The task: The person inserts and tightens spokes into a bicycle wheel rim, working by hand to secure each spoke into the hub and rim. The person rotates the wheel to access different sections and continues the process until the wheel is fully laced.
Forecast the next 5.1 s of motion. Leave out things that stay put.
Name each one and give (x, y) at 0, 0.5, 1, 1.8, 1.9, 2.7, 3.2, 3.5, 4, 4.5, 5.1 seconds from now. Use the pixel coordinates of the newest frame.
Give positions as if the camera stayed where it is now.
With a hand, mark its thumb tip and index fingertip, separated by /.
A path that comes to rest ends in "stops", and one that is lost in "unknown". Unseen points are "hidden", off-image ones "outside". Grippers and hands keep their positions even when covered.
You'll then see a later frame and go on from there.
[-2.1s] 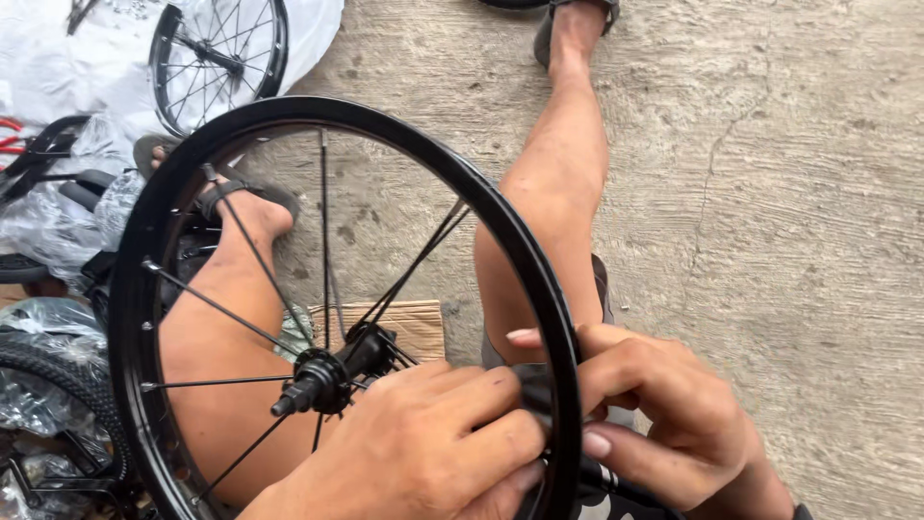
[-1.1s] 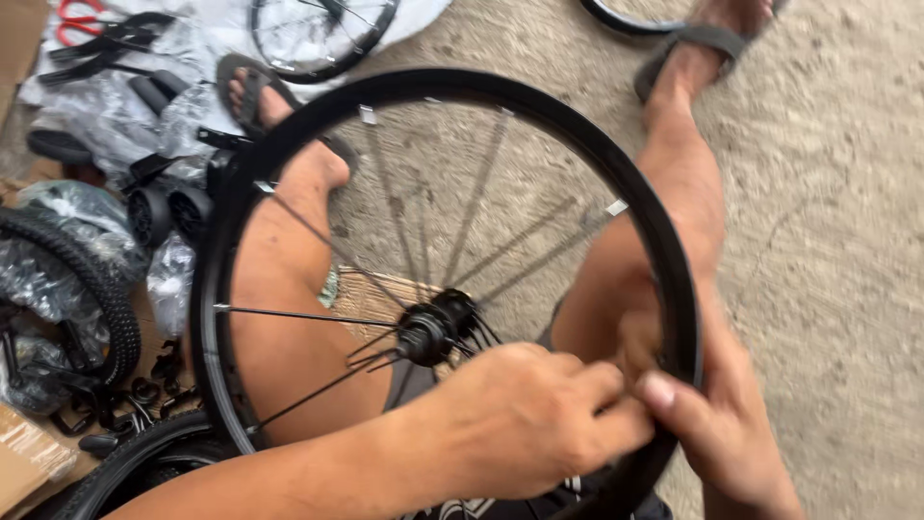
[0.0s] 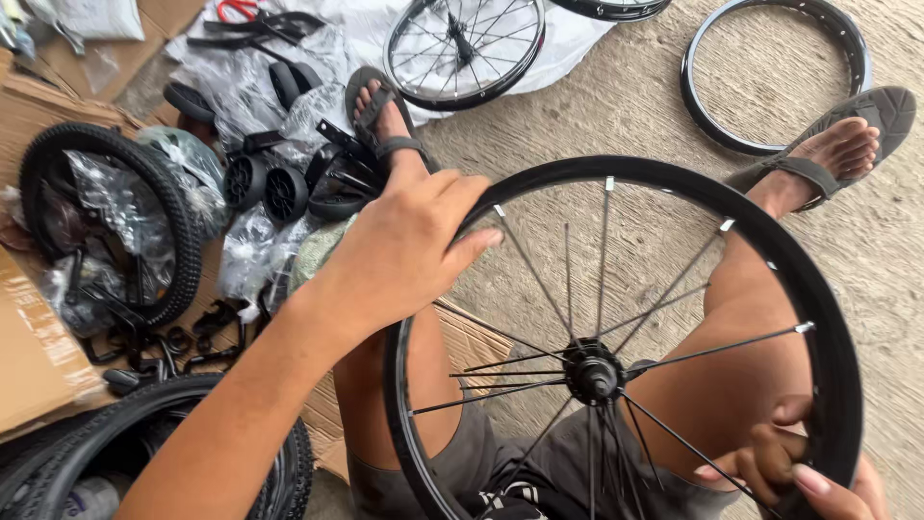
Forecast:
black spoked bicycle wheel: (595, 370) (624, 360) (625, 358) (623, 350) (623, 343) (600, 347) (607, 362) (606, 371) (595, 366) (602, 373) (616, 378)
left hand: (494, 234)/(486, 182) (538, 207)/(536, 182) (540, 222)/(554, 201) (530, 223)/(542, 203) (527, 215)/(537, 199) (504, 217)/(510, 199) (489, 223)/(498, 205) (543, 207)/(533, 156) (590, 200)/(593, 170) (596, 210)/(598, 187) (596, 196)/(607, 175)
right hand: (803, 457)/(780, 407) (822, 354)/(867, 347) (587, 301)/(629, 309) (578, 297)/(616, 308) (574, 288)/(614, 301) (722, 431)/(758, 421) (699, 439)/(728, 452) (681, 434)/(709, 444) (675, 358)/(686, 358) (597, 279)/(636, 300) (610, 276)/(640, 291)

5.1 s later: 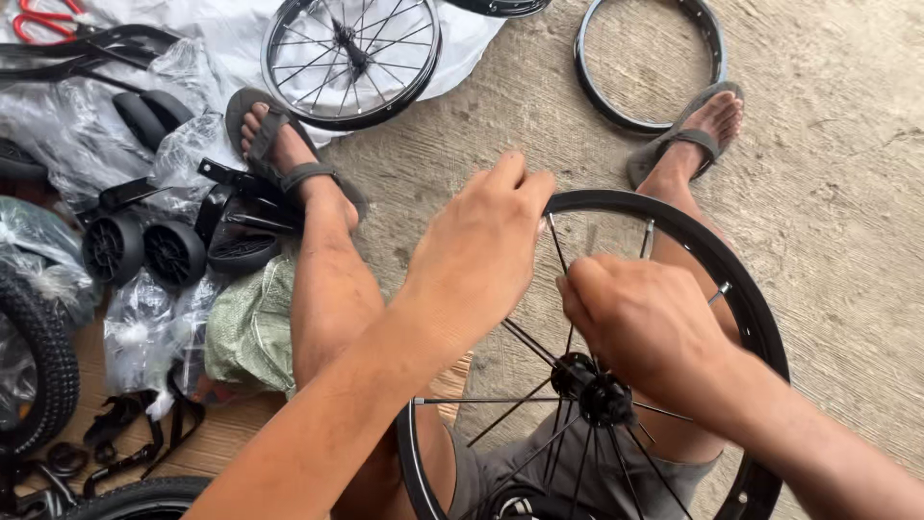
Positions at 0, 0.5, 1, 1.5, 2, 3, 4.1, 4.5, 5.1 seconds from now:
black spoked bicycle wheel: (592, 387) (596, 367) (584, 359) (560, 367) (542, 383) (516, 379) (496, 376) (484, 381) (474, 388)
small silver spoke nipple: hidden hidden hidden hidden hidden hidden (755, 477) (747, 491) (738, 485)
left hand: (540, 211)/(544, 187) (516, 223)/(534, 180) (511, 243)/(552, 200) (476, 217)/(500, 209) (464, 233)/(484, 210) (592, 296)/(599, 237) (679, 438)/(675, 428) (668, 443)/(665, 434) (685, 445)/(662, 445)
right hand: (563, 285)/(593, 294) (553, 265)/(589, 277) (554, 261)/(576, 265) (573, 241)/(569, 235) (737, 447)/(743, 424) (732, 446)/(732, 419) (687, 459)/(706, 422) (684, 471)/(701, 438) (674, 465)/(690, 442)

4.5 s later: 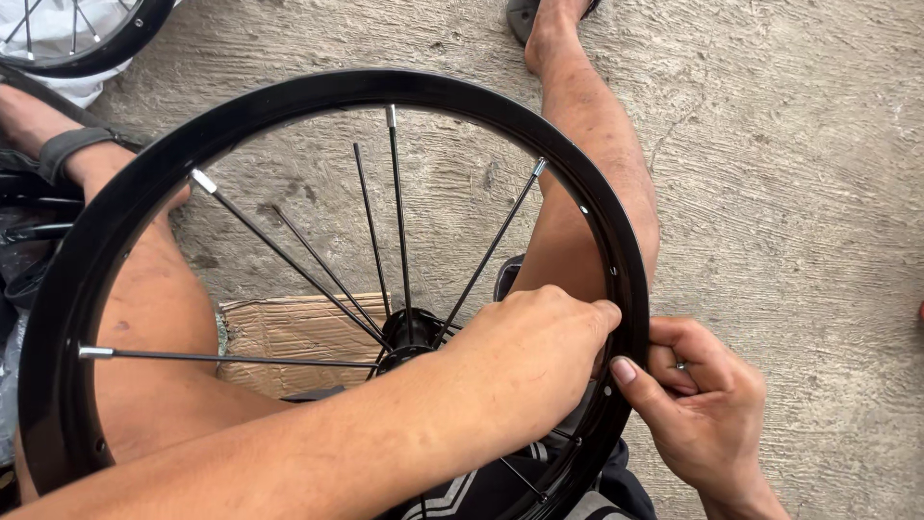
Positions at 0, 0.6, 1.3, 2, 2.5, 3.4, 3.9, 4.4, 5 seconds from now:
black spoked bicycle wheel: (393, 338) (382, 351) (366, 392) (412, 365) (433, 306) (450, 301) (488, 275) (491, 279) (476, 292)
small silver spoke nipple: (679, 365) (670, 362) (684, 408) hidden hidden (745, 184) (777, 144) (782, 193) (763, 184)
left hand: (590, 356)/(588, 343) (607, 354)/(586, 357) (588, 397)/(584, 379) (570, 193)/(603, 200) (525, 103)/(558, 123) (552, 90)/(589, 115) (594, 93)/(637, 110) (603, 109)/(622, 115) (566, 110)/(587, 120)
right hand: (618, 362)/(632, 324) (608, 359)/(621, 331) (614, 409)/(636, 356) (601, 215)/(579, 161) (659, 202)/(664, 156) (661, 217)/(670, 164) (710, 202)/(694, 148) (700, 207)/(708, 165) (684, 202)/(689, 163)

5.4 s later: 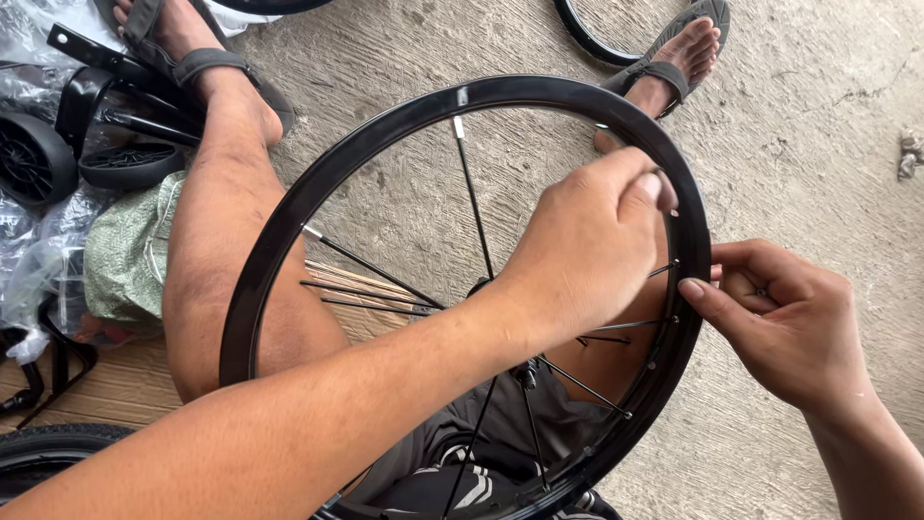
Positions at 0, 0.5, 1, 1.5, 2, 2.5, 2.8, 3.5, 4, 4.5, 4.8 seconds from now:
black spoked bicycle wheel: (485, 315) (465, 323) (478, 332) (499, 366) (498, 341) (494, 339) (491, 335) stops
small silver spoke nipple: (759, 290) (742, 297) hidden hidden hidden (681, 150) hidden hidden hidden hidden hidden
left hand: (646, 177)/(659, 203) (594, 194)/(603, 222) (611, 209)/(618, 239) (634, 292)/(643, 304) (631, 262)/(623, 239) (613, 258)/(613, 203) (611, 280)/(620, 188) (619, 276)/(619, 184) (636, 274)/(625, 199) (637, 284)/(630, 203) (638, 275)/(629, 196)
right hand: (693, 287)/(698, 256) (674, 295)/(682, 262) (747, 194)/(726, 171) (655, 157)/(664, 153) (684, 136)/(661, 83) (690, 156)/(683, 133) (687, 182)/(696, 160) (687, 182)/(710, 156) (721, 186)/(731, 163) (727, 185)/(724, 174) (713, 185)/(697, 156)

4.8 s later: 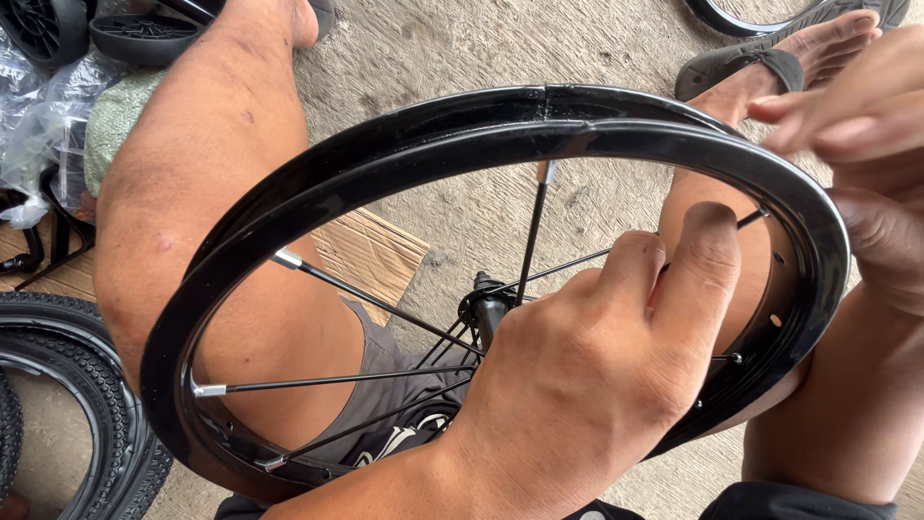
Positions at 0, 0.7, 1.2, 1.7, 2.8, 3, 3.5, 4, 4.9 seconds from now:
left hand: (685, 294)/(707, 195) (710, 287)/(710, 198) (724, 290)/(715, 204) (702, 298)/(709, 216) (720, 322)/(725, 211) (703, 317)/(717, 211) (705, 310)/(717, 210) (703, 309)/(722, 214) (697, 296)/(709, 210)
right hand: (810, 202)/(801, 162) (798, 223)/(803, 197) (802, 220)/(809, 192) (814, 228)/(802, 188) (820, 228)/(827, 191) (816, 226)/(819, 193) (813, 218)/(812, 192) (810, 211)/(806, 191) (804, 202)/(794, 195)

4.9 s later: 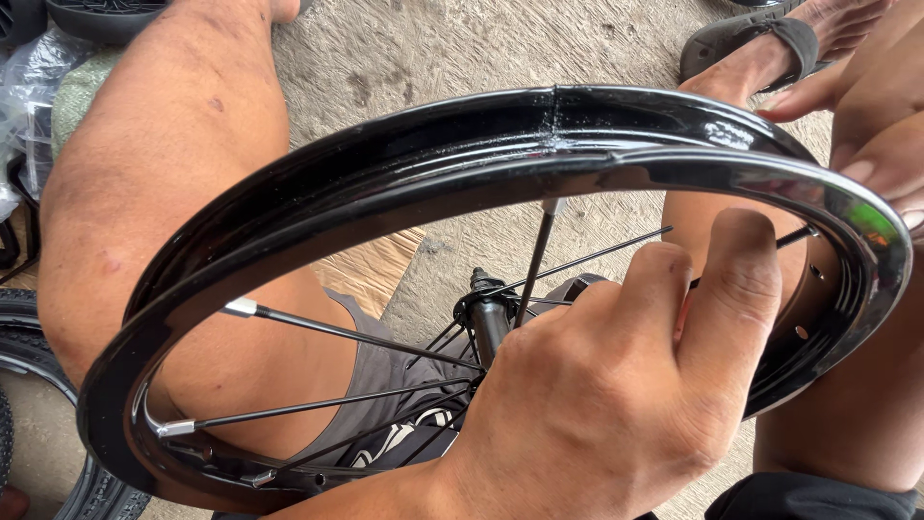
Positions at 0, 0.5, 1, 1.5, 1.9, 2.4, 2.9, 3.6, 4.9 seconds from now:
left hand: (708, 294)/(727, 205) (738, 311)/(744, 209) (752, 317)/(731, 228) (746, 327)/(736, 229) (755, 309)/(731, 227) (766, 309)/(730, 230) (755, 311)/(742, 214) (747, 312)/(727, 229) (728, 304)/(721, 221)
right hand: (814, 184)/(804, 178) (817, 169)/(807, 171) (795, 179)/(785, 188) (848, 158)/(834, 156) (850, 139)/(833, 131) (838, 79)/(861, 72) (893, 59)/outside (868, 89)/(903, 100) (859, 85)/(897, 88)

